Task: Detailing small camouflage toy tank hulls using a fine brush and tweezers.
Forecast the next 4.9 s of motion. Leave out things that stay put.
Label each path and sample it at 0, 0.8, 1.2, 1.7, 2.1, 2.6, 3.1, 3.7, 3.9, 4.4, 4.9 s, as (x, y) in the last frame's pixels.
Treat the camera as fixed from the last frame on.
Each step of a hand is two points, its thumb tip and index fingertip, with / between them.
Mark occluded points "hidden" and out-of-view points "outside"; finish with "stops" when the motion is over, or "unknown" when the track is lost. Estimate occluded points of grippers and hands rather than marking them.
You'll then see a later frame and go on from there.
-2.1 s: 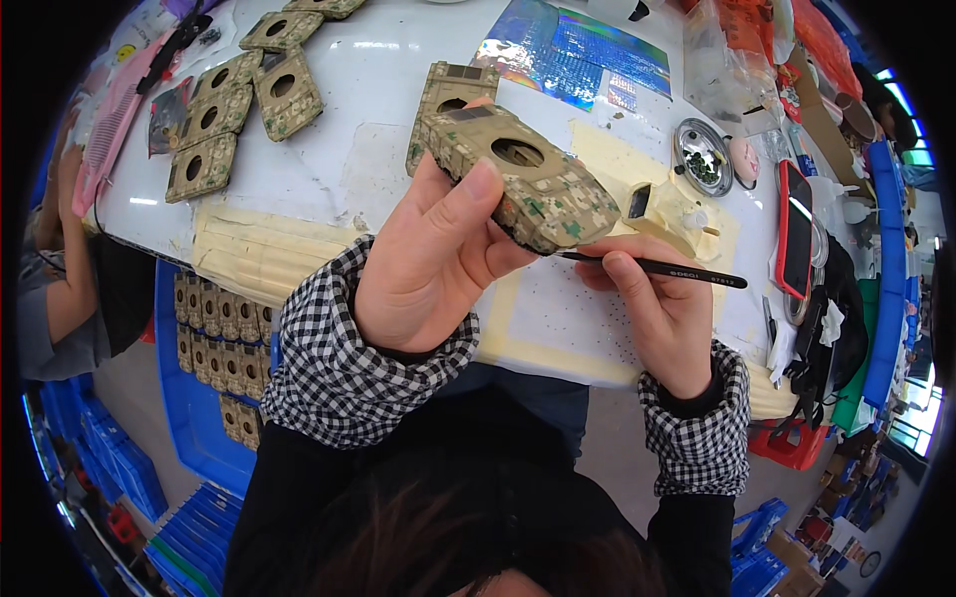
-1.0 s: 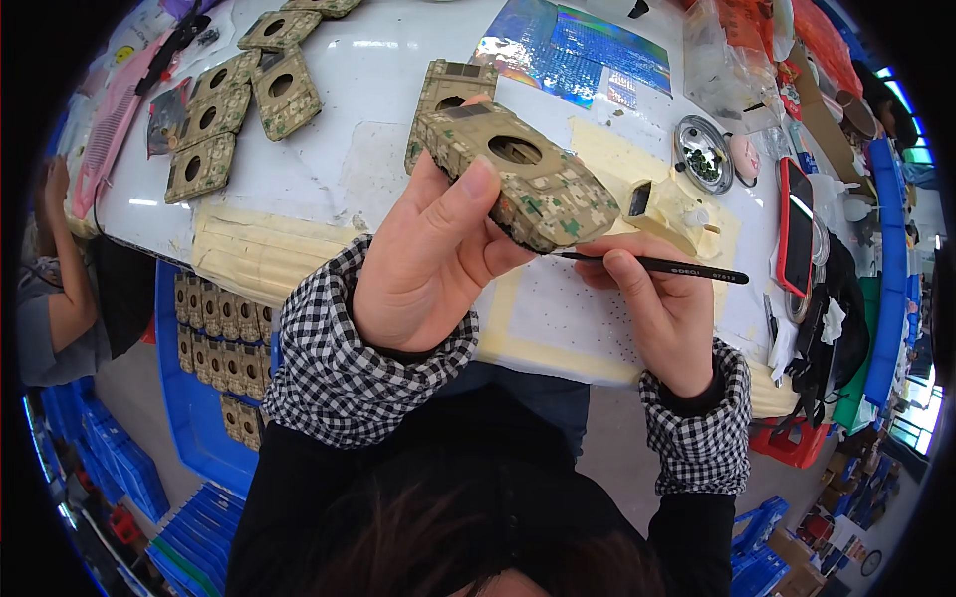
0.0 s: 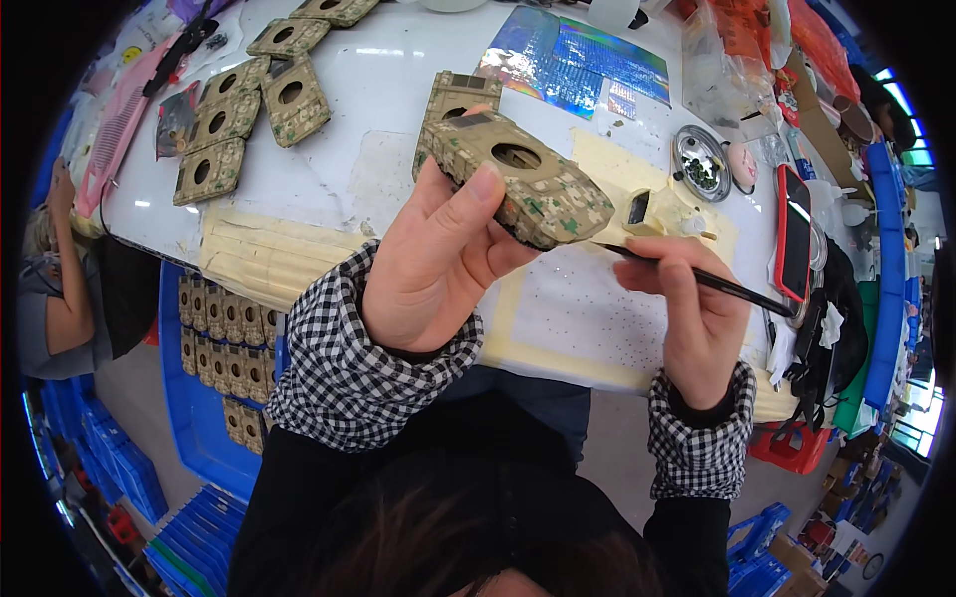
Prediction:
camouflage toy tank hull: (518, 178) (537, 191) (537, 190) (538, 189) (537, 191) (535, 191) (536, 191) (536, 192) (538, 190) (551, 201) (559, 209)
black tweezers: (696, 276) (729, 267) (723, 264) (724, 265) (724, 265) (725, 266) (724, 265) (724, 263) (749, 268) (763, 309) (781, 336)
thin wooden glue applicator stick: hidden hidden hidden hidden hidden hidden hidden hidden hidden (703, 235) (741, 236)
left hand: (470, 155)/(516, 128) (514, 180)/(512, 125) (519, 180)/(512, 122) (520, 183)/(513, 123) (518, 182)/(516, 125) (507, 170)/(515, 120) (506, 171)/(515, 121) (517, 181)/(517, 126) (511, 176)/(518, 125) (491, 162)/(550, 142) (498, 165)/(571, 163)
right hand: (669, 256)/(643, 245) (659, 250)/(641, 217) (648, 250)/(633, 217) unknown

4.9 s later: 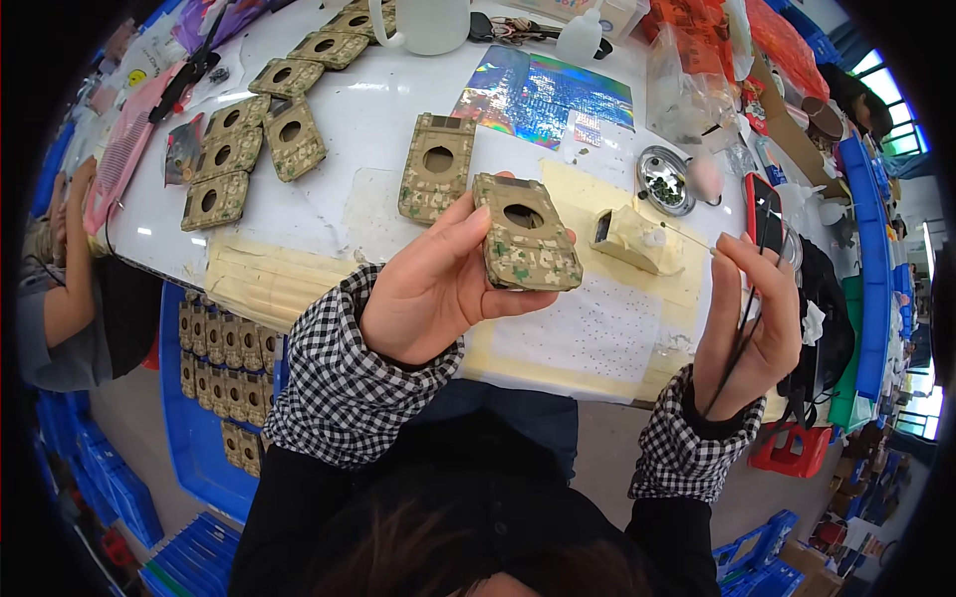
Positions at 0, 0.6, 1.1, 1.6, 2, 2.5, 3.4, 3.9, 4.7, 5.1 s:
black tweezers: (742, 328) (664, 297) (662, 295) (738, 312) (717, 296) (693, 359) (685, 357) stops
thin wooden glue applicator stick: (693, 240) (580, 253) (581, 251) (685, 244) (671, 242) stops
right hand: (712, 254)/(732, 241) (591, 261)/(603, 242) (589, 259)/(601, 241) (722, 248)/(722, 244) (703, 250)/(712, 220) (663, 349)/(656, 337) (648, 345)/(644, 335) stops

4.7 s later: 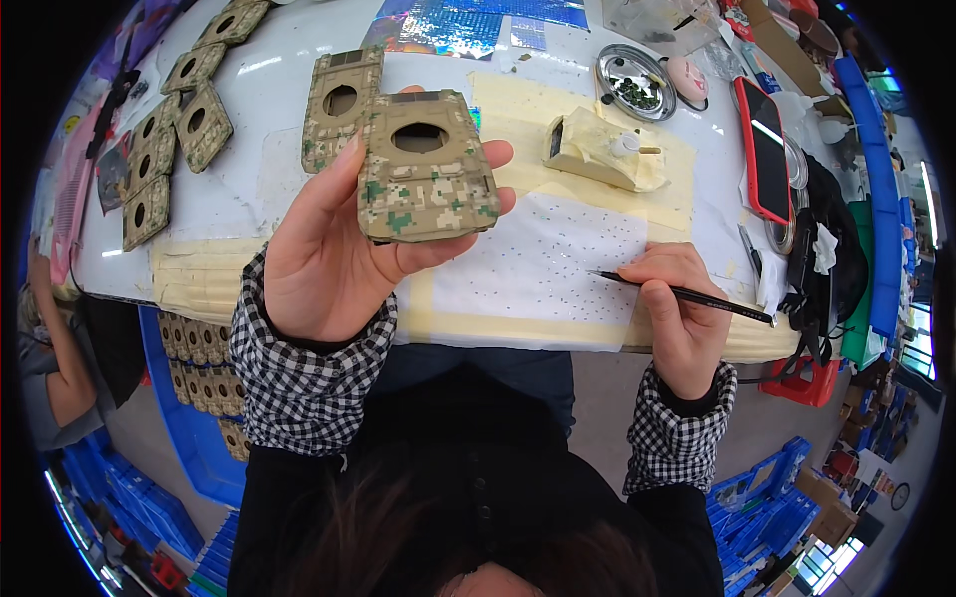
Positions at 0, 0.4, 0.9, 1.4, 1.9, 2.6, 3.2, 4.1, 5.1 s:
camouflage toy tank hull: (424, 164) (426, 164) (427, 165) (429, 165) (459, 187) (471, 188) (471, 186) (479, 204) (466, 191)
black tweezers: (683, 294) (682, 294) (687, 300) (615, 379) (683, 376) (646, 210) (637, 207) (629, 146) (633, 166)
right hand: (635, 281)/(629, 270) (633, 281)/(628, 270) (637, 288)/(634, 275) (579, 361)/(587, 331) (602, 361)/(611, 316) (531, 228)/(511, 196) (527, 225)/(511, 191) (581, 140)/(537, 142) (571, 165)/(543, 145)

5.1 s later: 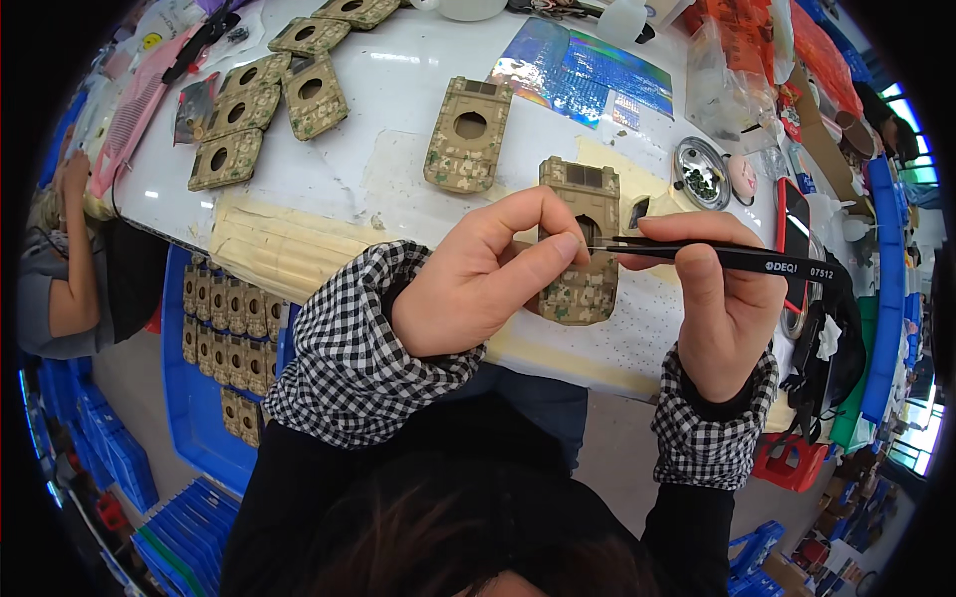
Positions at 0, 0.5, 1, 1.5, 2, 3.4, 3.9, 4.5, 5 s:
black tweezers: (713, 255) (713, 240) (711, 238) (715, 240) (700, 301) (700, 296) (697, 297) (697, 295) (702, 285)
left hand: (570, 245)/(575, 259) (571, 266)/(575, 275) (574, 270)/(578, 279) (576, 267)/(583, 272) (549, 246)/(587, 212) (557, 263)/(589, 206) (554, 262)/(588, 208) (558, 258)/(587, 207) (558, 257)/(582, 214)
right hand: (674, 246)/(651, 224) (706, 225)/(646, 234) (701, 224)/(644, 239) (702, 226)/(646, 240) (630, 308)/(616, 275) (624, 301)/(614, 261) (623, 304)/(611, 263) (616, 301)/(611, 260) (634, 285)/(615, 253)

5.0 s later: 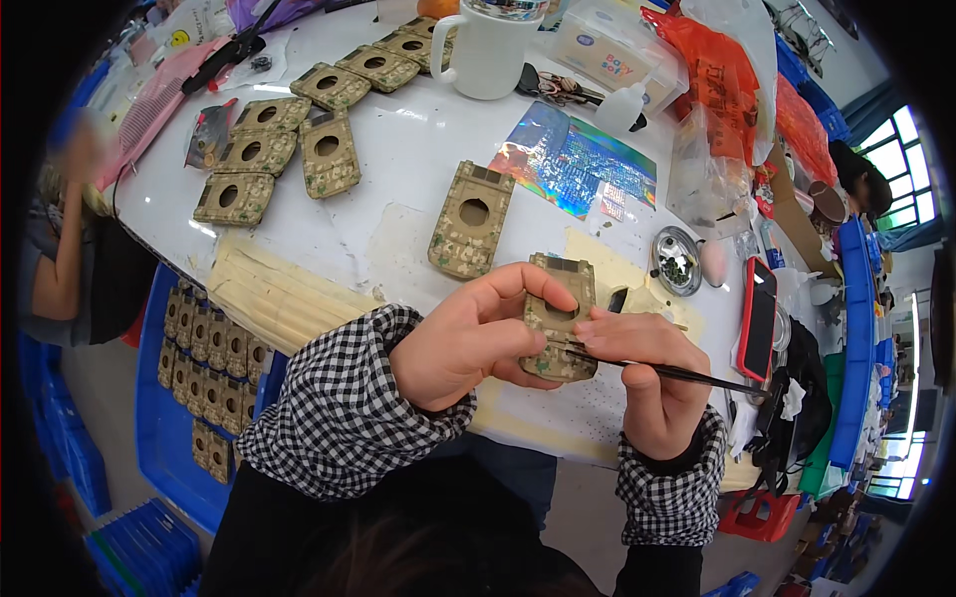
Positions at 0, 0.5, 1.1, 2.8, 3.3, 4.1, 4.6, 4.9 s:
black tweezers: (669, 370) (665, 379) (664, 379) (661, 373) (661, 373) (662, 373) (672, 370) (700, 366)
left hand: (543, 342)/(567, 303) (539, 348)/(565, 308) (536, 346)/(564, 308) (536, 316)/(576, 294) (538, 322)/(575, 296) (537, 337)/(568, 305) stops

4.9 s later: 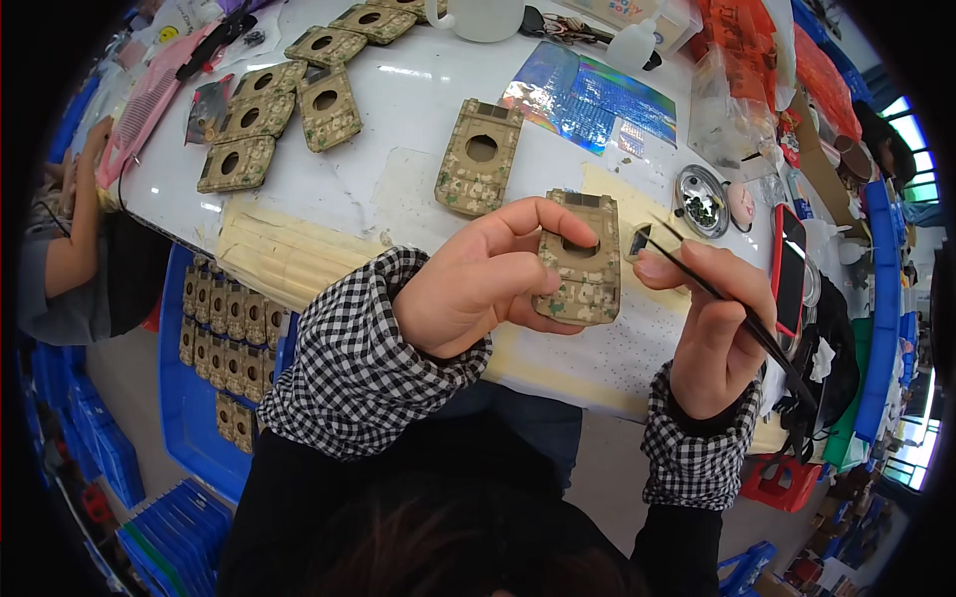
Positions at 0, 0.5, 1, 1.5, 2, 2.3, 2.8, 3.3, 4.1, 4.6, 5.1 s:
black tweezers: (732, 306) (752, 296) (770, 313) (749, 321) (701, 322) (696, 319) (695, 317) (746, 315) (802, 302) (795, 279) (834, 331)
thin wooden glue applicator stick: hidden hidden (707, 266) (714, 270) (638, 266) (633, 265) (632, 265) (719, 251) (708, 270) stops
left hand: (555, 273)/(588, 240) (540, 244)/(585, 196) (536, 253)/(580, 202) (549, 268)/(581, 206) (565, 298)/(601, 217) (567, 301)/(593, 213) (566, 301)/(593, 212) (562, 298)/(592, 213) (564, 295)/(588, 210) stops
right hand: (718, 306)/(677, 248) (730, 269)/(715, 247) (753, 264)/(756, 248) (721, 279)/(737, 265) (644, 288)/(658, 273) (641, 283)/(653, 272) (638, 281)/(651, 271) (741, 254)/(747, 253) (791, 269)/(812, 285) (768, 260)/(802, 276) (835, 287)/(844, 311)

